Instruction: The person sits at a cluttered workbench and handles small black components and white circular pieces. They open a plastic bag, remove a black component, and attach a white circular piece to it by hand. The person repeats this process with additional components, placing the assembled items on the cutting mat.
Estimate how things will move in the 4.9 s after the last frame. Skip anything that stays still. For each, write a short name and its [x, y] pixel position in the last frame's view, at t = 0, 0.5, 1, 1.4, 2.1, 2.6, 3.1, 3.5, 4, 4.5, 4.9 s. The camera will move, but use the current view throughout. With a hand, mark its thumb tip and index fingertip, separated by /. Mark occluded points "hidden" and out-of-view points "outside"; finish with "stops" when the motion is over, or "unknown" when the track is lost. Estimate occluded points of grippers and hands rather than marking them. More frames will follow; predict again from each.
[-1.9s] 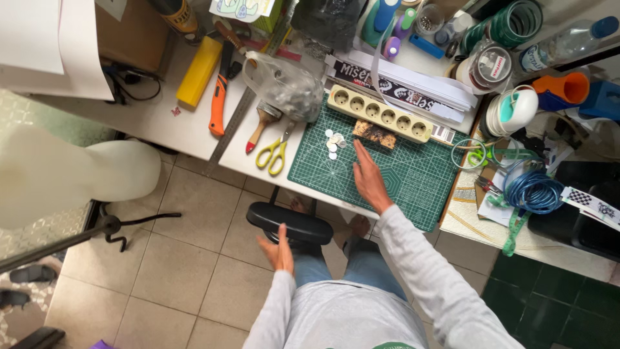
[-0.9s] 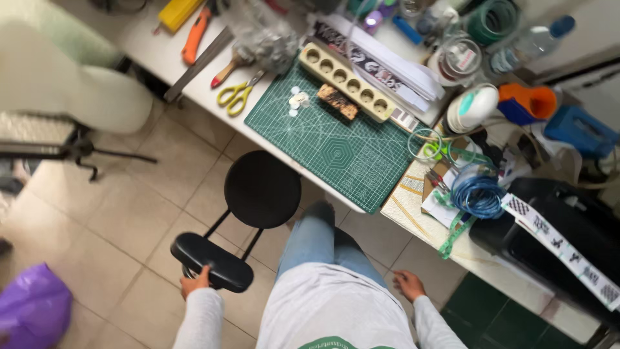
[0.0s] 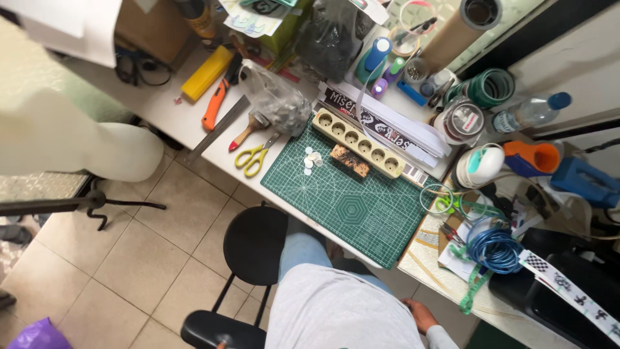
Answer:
black chair with round seat: [247, 273] [305, 203] hidden hidden hidden hidden hidden hidden hidden hidden hidden
cream six-socket power strip: [358, 142] [358, 142] [358, 142] [358, 142] [358, 142] [389, 143] [367, 145] [377, 146] stops
left hand: [246, 298]/[220, 306] [312, 194]/[298, 199] [330, 155]/[320, 164] [327, 158]/[320, 161] [330, 213]/[338, 203] [341, 200]/[346, 189] [325, 207]/[331, 196] [325, 199]/[330, 187] [324, 196]/[328, 184] [321, 193]/[325, 181] [317, 184]/[320, 169]
right hand: [388, 305]/[389, 296] [367, 254]/[367, 249] [346, 232]/[350, 230] [353, 227]/[359, 224] [351, 249]/[356, 238] [413, 176]/[435, 153] [396, 176]/[409, 152] [398, 175]/[409, 153] [404, 175]/[415, 152] [361, 170]/[373, 154] [362, 179]/[372, 164]

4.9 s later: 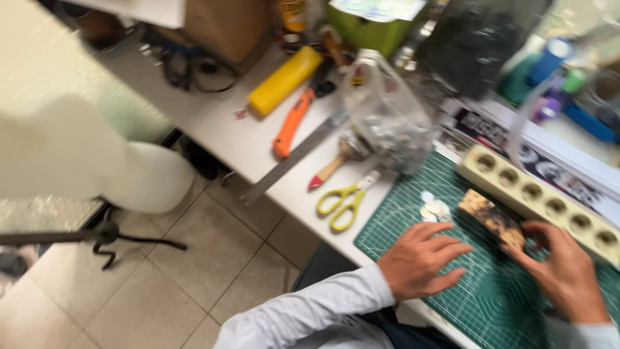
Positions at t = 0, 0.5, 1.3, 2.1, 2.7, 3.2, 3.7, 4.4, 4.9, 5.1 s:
scorched wooden block: [491, 219] [371, 221] [224, 124] [225, 112] stops
yellow-handled scissors: [346, 199] [346, 199] [346, 199] [346, 199] [348, 197] [320, 184] [266, 135] [280, 144] [288, 142] [282, 142]
pile of white round stickers: [434, 207] [434, 207] [434, 207] [434, 207] [434, 207] [434, 207] [434, 207] [434, 207] [435, 211] [456, 230]
left hand: [464, 275]/[470, 247] [350, 248]/[350, 188] [227, 137]/[204, 113] [227, 132]/[217, 96] [362, 218]/[356, 176] [347, 203]/[344, 169] [297, 178]/[289, 150] [295, 167]/[287, 138] [306, 168]/[296, 139] [316, 166]/[300, 141]
right hand: [511, 253]/[531, 229] [394, 241]/[397, 184] [426, 260]/[431, 230] [502, 286]/[515, 261] [501, 273]/[509, 259] [521, 293]/[529, 280] [519, 296]/[528, 283] [512, 287]/[520, 272] [438, 229]/[454, 202] [431, 227]/[440, 205]

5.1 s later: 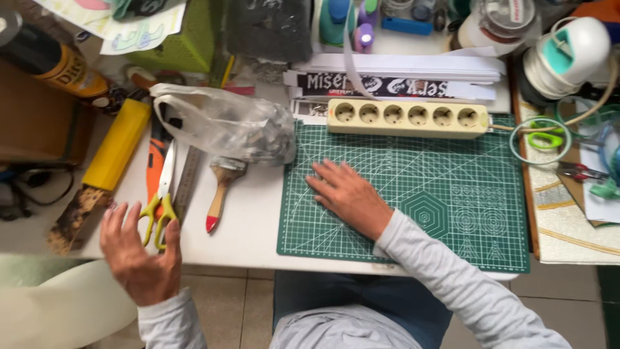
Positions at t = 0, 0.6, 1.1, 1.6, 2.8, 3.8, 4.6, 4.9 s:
pile of white round stickers: [351, 186] [421, 201] [479, 213] stops
clear plastic bag of components: [231, 124] [231, 124] [231, 124] [231, 124] [286, 149] [335, 180] [288, 175] [247, 159]
left hand: [175, 219]/[140, 209] [325, 215]/[326, 200] [342, 183]/[341, 166] [194, 156]/[184, 155] [339, 187]/[341, 173] [321, 167]/[298, 145] [264, 142]/[249, 130] [228, 126]/[208, 118]
right hand: [319, 201]/[312, 177] [411, 213]/[407, 200] [524, 213]/[528, 193] [483, 231]/[510, 199] [358, 201]/[349, 183] [336, 208]/[343, 161] [331, 196]/[331, 174] [360, 201]/[359, 182]

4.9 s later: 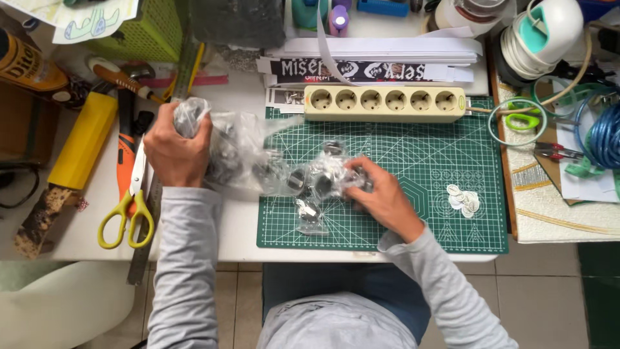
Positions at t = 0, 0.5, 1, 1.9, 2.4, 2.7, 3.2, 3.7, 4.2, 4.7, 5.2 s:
clear plastic bag of components: [231, 147] [210, 136] [202, 143] stops
black round badge reel: [309, 207] [309, 207] [309, 207] [309, 207] [309, 207] [281, 210] [323, 206] [384, 200] [403, 197] [381, 209] [437, 167]
badge reel in clear wrapper: [355, 178] [366, 194] [366, 194] [366, 194] [327, 183] [314, 195] [284, 212] stops
left hand: [206, 114]/[184, 105] [246, 140]/[225, 122] [327, 193]/[317, 156] [232, 191]/[236, 170] [276, 210]/[267, 193] [290, 220]/[281, 199] [306, 206]/[324, 196] [369, 206]/[379, 194] [374, 207]/[380, 199] [359, 206]/[364, 197] [417, 166]/[432, 163]
right hand: [346, 190]/[346, 170] [396, 193]/[401, 152] [344, 207]/[335, 185] [344, 193]/[339, 179] [341, 183]/[339, 177] [337, 193]/[325, 185] [344, 198]/[336, 187] [381, 209]/[388, 194] [392, 197]/[397, 194] [429, 215]/[431, 201] [431, 223]/[435, 215]

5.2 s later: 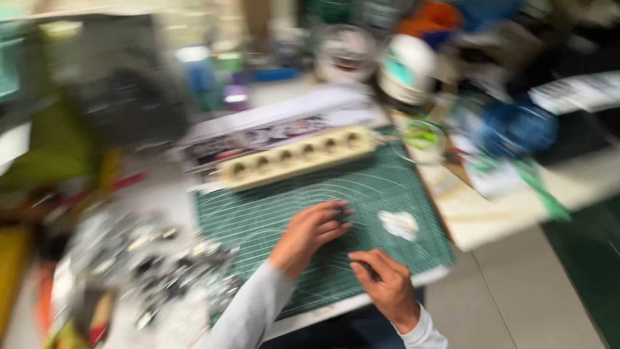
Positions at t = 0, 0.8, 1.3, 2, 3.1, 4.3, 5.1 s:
black round badge reel: [341, 213] [296, 230] outside [304, 275] [314, 261] [318, 261] [321, 262]
left hand: [328, 215]/[342, 206] [278, 233]/[300, 222] outside [291, 278]/[305, 260] [303, 264]/[311, 249] [312, 271]/[306, 253] [319, 275]/[308, 252]

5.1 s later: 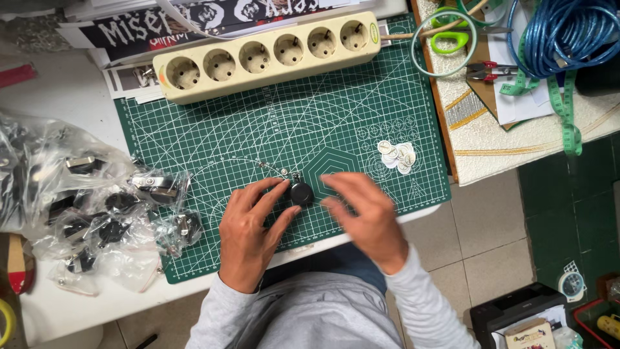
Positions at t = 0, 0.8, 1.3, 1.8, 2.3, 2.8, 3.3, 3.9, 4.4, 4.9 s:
single white round sticker: hidden [384, 159] [317, 224] [313, 224] [308, 224] stops
left hand: [297, 208]/[285, 180] [289, 204]/[279, 182] [306, 230]/[305, 218] [304, 229]/[307, 229] [299, 228]/[300, 216] [304, 233]/[306, 219] [298, 232]/[303, 221] stops
right hand: [330, 199]/[330, 176] [386, 159]/[388, 149] [328, 221]/[321, 211] [324, 223]/[317, 219] [319, 223]/[311, 219] [319, 226]/[314, 220] [317, 231]/[312, 222] stops

